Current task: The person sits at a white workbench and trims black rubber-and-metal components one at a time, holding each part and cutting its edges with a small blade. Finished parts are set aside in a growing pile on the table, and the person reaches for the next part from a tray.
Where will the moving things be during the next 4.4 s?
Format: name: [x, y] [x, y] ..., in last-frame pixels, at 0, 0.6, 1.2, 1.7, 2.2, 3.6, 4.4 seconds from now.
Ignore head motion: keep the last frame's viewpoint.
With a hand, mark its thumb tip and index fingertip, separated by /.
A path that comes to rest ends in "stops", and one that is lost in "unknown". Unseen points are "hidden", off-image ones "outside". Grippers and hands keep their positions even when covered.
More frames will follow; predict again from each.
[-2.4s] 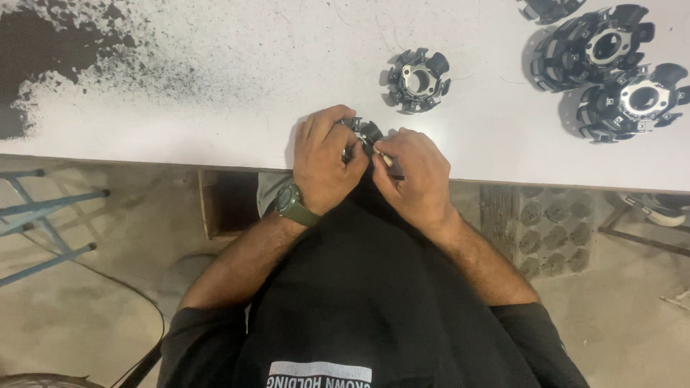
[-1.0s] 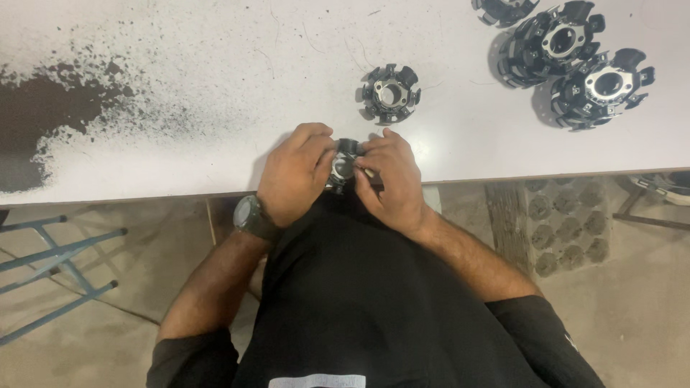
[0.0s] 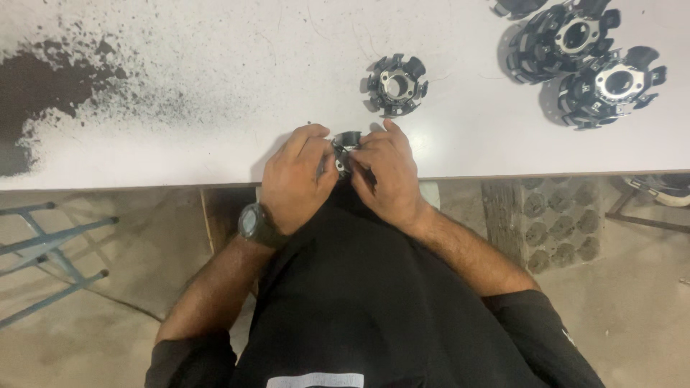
small trimming blade: [360, 167] [490, 128] [496, 121] [437, 97] [414, 114] [382, 167] [377, 167]
black toothed ring with metal hub: [343, 156] [419, 70] outside outside stops
black toothed ring with metal hub: [397, 85] [411, 83] outside hidden hidden hidden hidden
black toothed ring with metal hub: hidden hidden hidden [20, 22] [220, 93] [353, 157] [350, 155]
left hand: [337, 163]/[330, 144] [421, 104]/[430, 31] outside [204, 158]/[191, 117] [244, 120]/[216, 59] [354, 162]/[348, 145] [355, 158]/[352, 148]
right hand: [356, 166]/[355, 158] [488, 137]/[501, 131] [491, 130]/[504, 123] [442, 109]/[449, 94] [417, 124]/[425, 109] [372, 166]/[378, 155] [369, 165]/[371, 154]

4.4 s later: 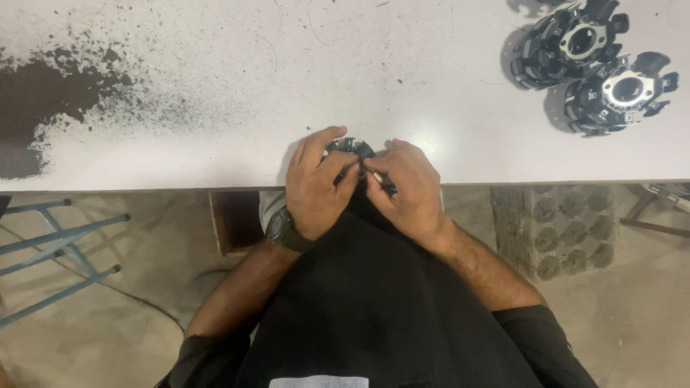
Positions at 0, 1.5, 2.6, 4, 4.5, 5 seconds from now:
small trimming blade: [376, 176] [385, 164] [376, 175] [438, 126] [388, 155] [381, 146]
black toothed ring with metal hub: [349, 164] [348, 163] [354, 168] [429, 84] stops
black toothed ring with metal hub: hidden hidden hidden [159, 74] [346, 152] [342, 147]
left hand: [355, 166]/[352, 156] [349, 156]/[342, 144] [344, 157]/[343, 149] [187, 115]/[97, 20] [367, 177]/[334, 120] [306, 178]/[293, 157]
right hand: [369, 173]/[370, 162] [376, 161]/[379, 154] [367, 173]/[372, 165] [434, 128]/[442, 118] [384, 157]/[392, 149] [374, 147]/[377, 140]

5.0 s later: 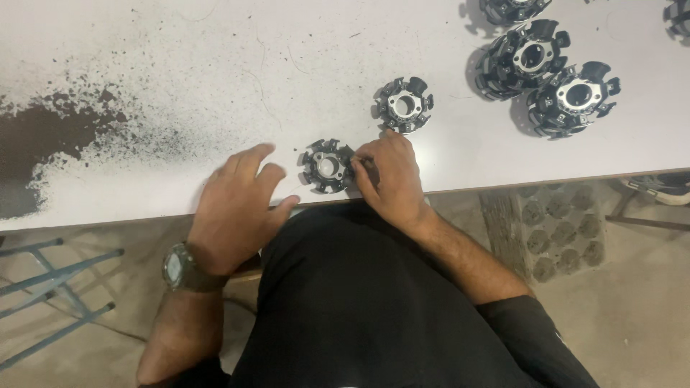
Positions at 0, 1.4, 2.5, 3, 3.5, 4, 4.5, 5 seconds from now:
small trimming blade: [364, 163] [358, 174] [363, 164] [361, 171] [354, 175] [349, 172] [412, 115] [383, 155]
black toothed ring with metal hub: [328, 166] [335, 169] [330, 170] [334, 173] [336, 173] [341, 173] [396, 122] [412, 114]
black toothed ring with metal hub: hidden hidden hidden hidden hidden [47, 95] [75, 97] [338, 170]
left hand: [296, 198]/[282, 179] [337, 166]/[331, 164] [331, 160]/[327, 145] [330, 160]/[329, 149] [322, 169]/[319, 164] [332, 179]/[330, 172] [118, 116]/[36, 49] [360, 195]/[335, 154]
right hand: [358, 164]/[360, 157] [353, 175]/[354, 165] [357, 162]/[358, 154] [354, 170]/[354, 161] [351, 177]/[349, 167] [351, 172]/[349, 166] [406, 115]/[409, 106] [387, 162]/[393, 153]

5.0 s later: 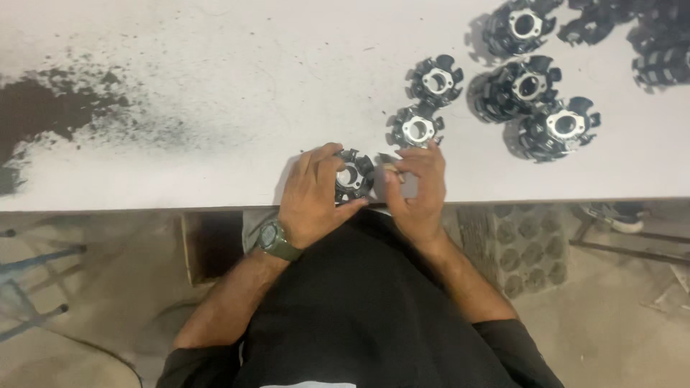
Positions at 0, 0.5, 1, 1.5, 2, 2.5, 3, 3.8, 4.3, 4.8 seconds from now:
small trimming blade: [388, 165] [387, 174] [390, 180] [381, 189] [377, 185] [378, 187] [390, 181] [381, 179] [372, 187] [372, 186]
black toothed ring with metal hub: [347, 176] [357, 179] stops
left hand: [361, 202]/[343, 161] [354, 179]/[346, 178] [364, 185]/[366, 164] [356, 176]/[355, 168] [359, 178]/[356, 171] [355, 177]/[352, 174] [346, 173]/[335, 163] [347, 179]/[352, 168] stops
right hand: [391, 172]/[399, 164] [379, 173]/[386, 161] [381, 178]/[388, 167] [375, 187]/[377, 176] [373, 184]/[376, 174] [372, 186]/[374, 176] [382, 179]/[389, 171] [374, 177]/[378, 168] [365, 187]/[368, 178] [368, 187]/[370, 178]

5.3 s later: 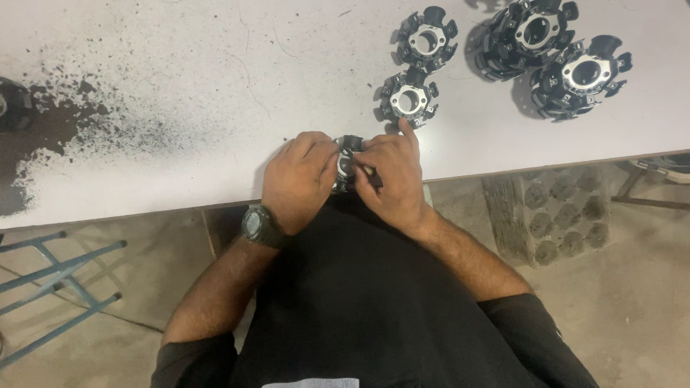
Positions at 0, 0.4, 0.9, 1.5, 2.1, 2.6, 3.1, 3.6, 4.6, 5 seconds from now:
small trimming blade: [365, 169] [364, 168] [356, 163] [355, 165] [472, 127] [489, 109] [435, 113] [387, 148] [375, 172] [375, 168]
black toothed ring with metal hub: [345, 163] [346, 163] [345, 167] [344, 165] [418, 98] outside stops
black toothed ring with metal hub: [6, 105] [6, 105] [6, 105] [6, 105] [6, 105] [6, 105] [82, 111] [353, 159] [346, 160] [345, 158]
left hand: [335, 158]/[333, 147] [334, 159]/[333, 148] [335, 161]/[334, 152] [332, 158]/[329, 147] [428, 131]/[431, 60] [352, 23]/outside [150, 141]/[50, 53] [371, 172]/[345, 127] [352, 168]/[351, 157] [351, 160]/[346, 157]
right hand: [359, 167]/[359, 159] [357, 169]/[358, 159] [355, 170]/[357, 162] [353, 167]/[353, 159] [468, 132]/[483, 126] [483, 120]/[502, 112] [433, 123]/[451, 108] [387, 156]/[396, 140] [368, 171]/[372, 160] [368, 168]/[372, 158]

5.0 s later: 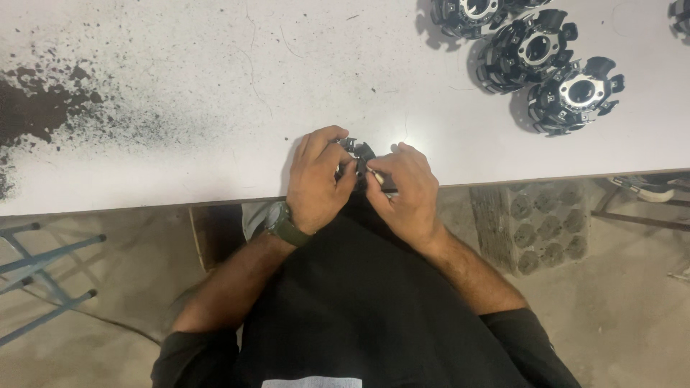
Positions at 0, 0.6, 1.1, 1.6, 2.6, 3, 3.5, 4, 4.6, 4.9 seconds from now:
small trimming blade: [376, 175] [371, 172] [381, 167] [382, 165] [378, 167] [373, 178] [371, 179] [394, 106] [381, 144] [365, 151]
black toothed ring with metal hub: [350, 164] [352, 162] [347, 165] [348, 164] [350, 168] [353, 169] [357, 170] [377, 105] [395, 63] [395, 63]
black toothed ring with metal hub: hidden [16, 85] [16, 85] [16, 85] [16, 85] [16, 85] [16, 85] [16, 85] [181, 93] [302, 153]
left hand: [352, 166]/[347, 162] [352, 164]/[347, 161] [342, 154]/[342, 141] [340, 154]/[338, 139] [348, 160]/[354, 144] [346, 159]/[347, 148] [344, 174]/[344, 157] [201, 100]/[149, 61] [224, 115]/[167, 30] [334, 175]/[300, 112]
right hand: [369, 175]/[374, 165] [369, 172]/[369, 164] [374, 164]/[379, 157] [373, 163]/[379, 154] [371, 164]/[374, 154] [364, 177]/[369, 168] [363, 176]/[367, 167] [390, 107]/[394, 96] [376, 144]/[380, 136] [367, 159]/[373, 149]

